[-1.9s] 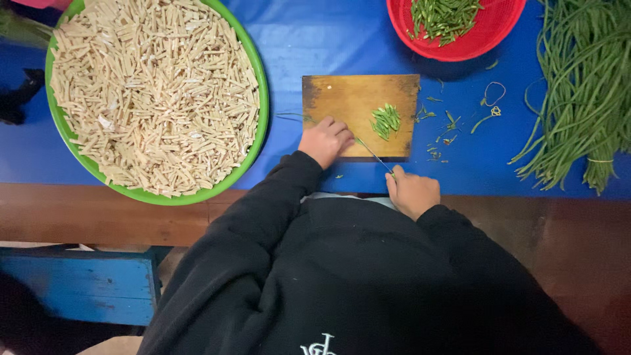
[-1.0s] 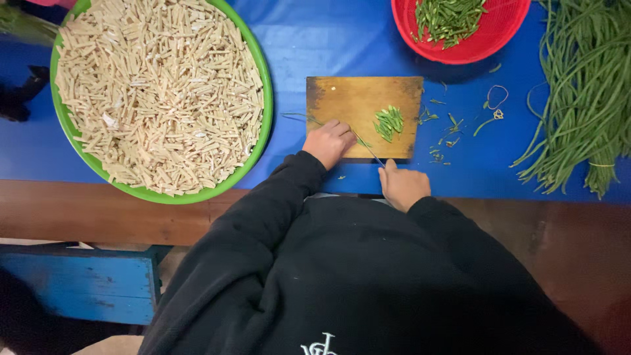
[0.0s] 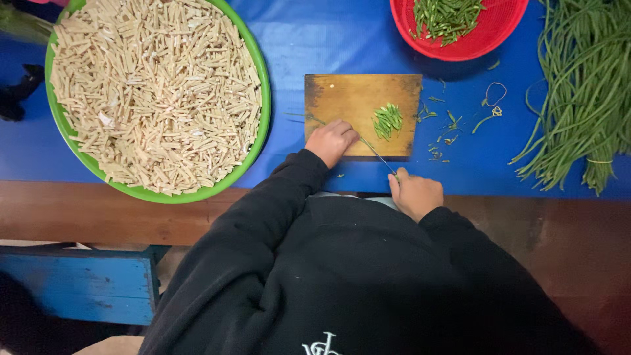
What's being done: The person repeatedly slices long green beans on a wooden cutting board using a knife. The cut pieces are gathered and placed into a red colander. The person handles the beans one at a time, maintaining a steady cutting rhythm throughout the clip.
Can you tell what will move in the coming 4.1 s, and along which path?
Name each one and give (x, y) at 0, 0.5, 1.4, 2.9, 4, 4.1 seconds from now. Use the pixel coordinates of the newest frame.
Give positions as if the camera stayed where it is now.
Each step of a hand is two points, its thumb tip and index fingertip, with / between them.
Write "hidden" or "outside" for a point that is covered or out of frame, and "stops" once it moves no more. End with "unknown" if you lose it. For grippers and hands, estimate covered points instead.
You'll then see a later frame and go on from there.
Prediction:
long green bean: (317, 120) (315, 120) (319, 121) (322, 126) (346, 127) (350, 131)
right hand: (391, 177)/(401, 180) (381, 168)/(392, 170) (385, 172)/(397, 177) (387, 176)/(399, 179) stops

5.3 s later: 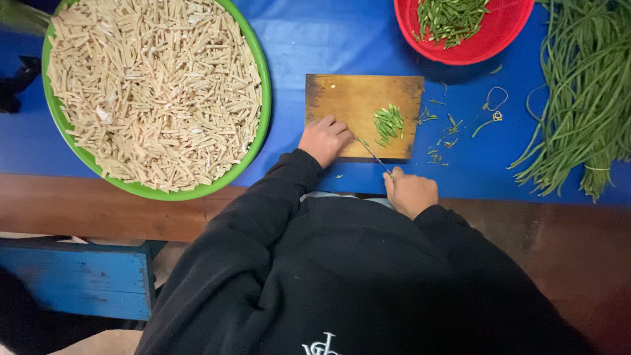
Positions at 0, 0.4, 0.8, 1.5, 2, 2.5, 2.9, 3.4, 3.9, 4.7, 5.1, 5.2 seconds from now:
small knife with green handle: (380, 162) (375, 157) (387, 161) (378, 161) (382, 164) (372, 159) (366, 152) (385, 153) (424, 160) (586, 116) outside outside
long green bean: (355, 138) (355, 137) (356, 139) (354, 138) (353, 140) (346, 135) (347, 136) (337, 128) hidden hidden hidden hidden
left hand: (349, 140)/(349, 138) (350, 140)/(348, 137) (352, 141)/(350, 139) (351, 141)/(349, 138) (348, 141)/(345, 137) (341, 138)/(338, 135) (343, 137)/(340, 135) (331, 133)/(326, 130) (342, 139)/(336, 138) (483, 174)/(478, 161) (471, 173)/(462, 161) (479, 173)/(468, 161)
right hand: (386, 176)/(398, 181) (380, 169)/(393, 172) (391, 178)/(402, 182) (384, 176)/(395, 180) (388, 179)/(400, 183) (379, 174)/(392, 177) (371, 168)/(384, 169) (389, 168)/(401, 173) (424, 175)/(428, 176) (560, 144)/(572, 150) (607, 129)/(607, 130) outside

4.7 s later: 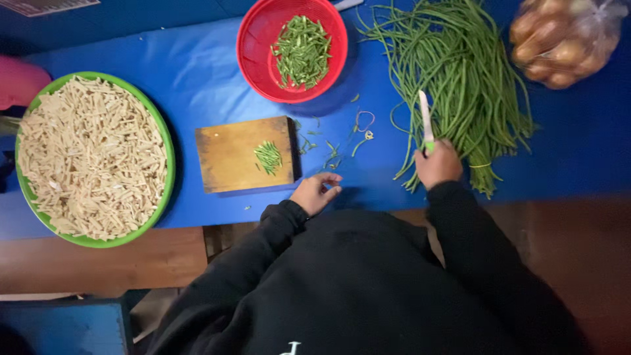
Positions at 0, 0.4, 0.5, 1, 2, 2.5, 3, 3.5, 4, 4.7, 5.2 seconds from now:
small knife with green handle: (427, 126) (459, 103) (515, 93) outside (304, 165) (260, 182) (237, 184) (233, 185) (248, 178) (241, 179) (234, 186)
long green bean: hidden hidden (467, 134) (519, 161) (276, 222) (207, 211) (215, 205) (211, 204) (210, 206) (205, 209) (190, 212)
left hand: (340, 189)/(339, 179) (322, 191)/(318, 181) (324, 190)/(320, 181) (420, 167)/(389, 110) (261, 216)/(266, 218) (201, 195)/(203, 192) (216, 183)/(214, 187) (212, 181)/(211, 185) (200, 181)/(202, 180) (195, 179)/(198, 174) (183, 166)/(183, 163)
right hand: (416, 153)/(428, 156) (439, 135)/(441, 135) (471, 117)/(470, 119) (560, 145)/(609, 161) (300, 202)/(317, 204) (267, 191)/(277, 192) (245, 196)/(257, 195) (241, 196)/(252, 193) (255, 190)/(267, 191) (247, 187)/(259, 189) (241, 195)/(252, 195)

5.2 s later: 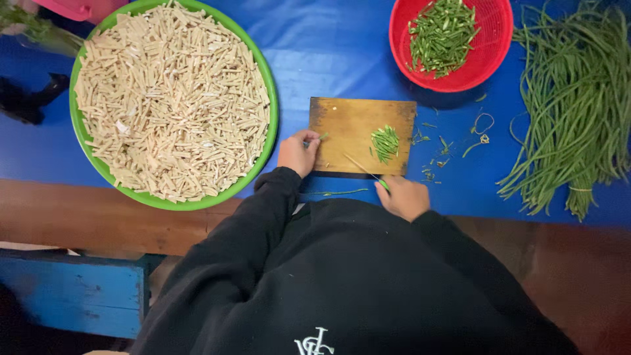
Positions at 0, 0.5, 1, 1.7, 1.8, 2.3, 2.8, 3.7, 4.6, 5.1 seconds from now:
small knife with green handle: (368, 173) (376, 186) (374, 176) (367, 170) (365, 168) (372, 166) (368, 172) (370, 173) (369, 174) (364, 165)
long green bean: (314, 192) (324, 191) (297, 151) (293, 148) (293, 149) (289, 147) (291, 146) (293, 145) stops
left hand: (317, 140)/(314, 136) (334, 154)/(333, 150) (348, 158)/(350, 155) (348, 156)/(347, 153) (347, 156)/(346, 153) (339, 152)/(337, 150) (340, 153)/(340, 150) (334, 148)/(332, 145) (344, 153)/(341, 150) (342, 153)/(341, 150)
right hand: (377, 185)/(387, 187) (385, 196)/(394, 197) (384, 191)/(392, 195) (375, 184)/(384, 186) (372, 183)/(381, 183) (380, 181)/(390, 186) (377, 185)/(388, 188) (378, 187)/(387, 192) (378, 189)/(389, 193) (371, 180)/(382, 182)

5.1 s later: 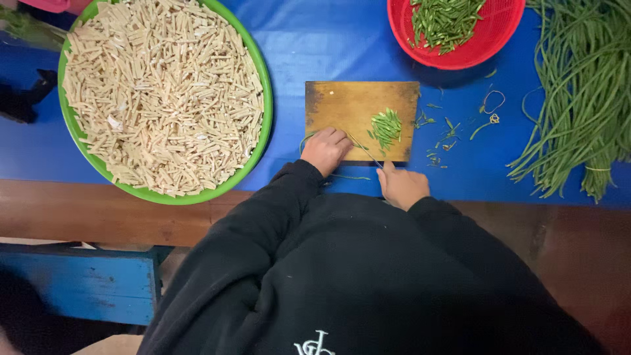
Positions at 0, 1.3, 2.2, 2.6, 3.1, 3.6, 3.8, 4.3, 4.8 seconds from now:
small knife with green handle: (372, 158) (377, 164) (385, 156) (381, 164) (379, 162) (383, 165) (384, 168) (379, 165) (372, 158)
right hand: (380, 173)/(391, 174) (386, 177)/(397, 178) (391, 173)/(401, 181) (387, 177)/(398, 181) (386, 175)/(396, 177) (391, 180)/(403, 181) (391, 181)/(401, 186) (386, 178)/(398, 183) (378, 171)/(390, 173)

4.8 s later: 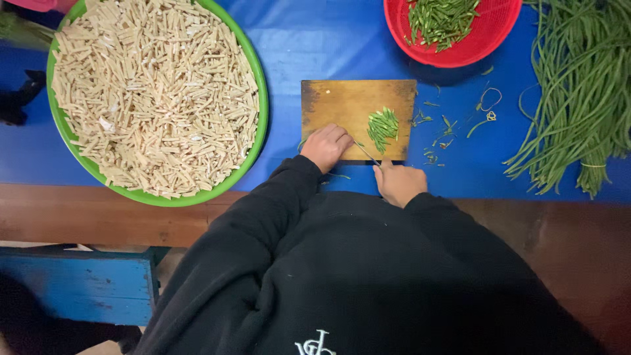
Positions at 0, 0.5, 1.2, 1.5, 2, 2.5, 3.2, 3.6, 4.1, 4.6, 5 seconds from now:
small knife with green handle: (370, 157) (379, 166) (380, 165) (378, 163) (383, 168) (376, 162) (374, 158) (382, 166) (378, 163) stops
long green bean: (301, 145) (340, 138) (349, 141) (349, 140) (352, 143) (306, 148) (303, 150) (348, 144) (352, 142) stops
left hand: (350, 146)/(348, 142) (332, 141)/(334, 136) (343, 144)/(346, 140) (341, 143)/(345, 138) (342, 143)/(344, 140) (354, 145)/(353, 142) (343, 148)/(347, 141) (342, 147)/(347, 141) (345, 147)/(345, 142) (341, 147)/(345, 140) (339, 147)/(345, 139)
right hand: (376, 169)/(388, 171) (385, 178)/(396, 184) (388, 178)/(400, 182) (386, 177)/(397, 179) (389, 182)/(400, 185) (385, 179)/(396, 183) (381, 170)/(395, 174) (388, 179)/(399, 187) (386, 179)/(397, 183) (388, 177)/(399, 180) (385, 176)/(396, 178)

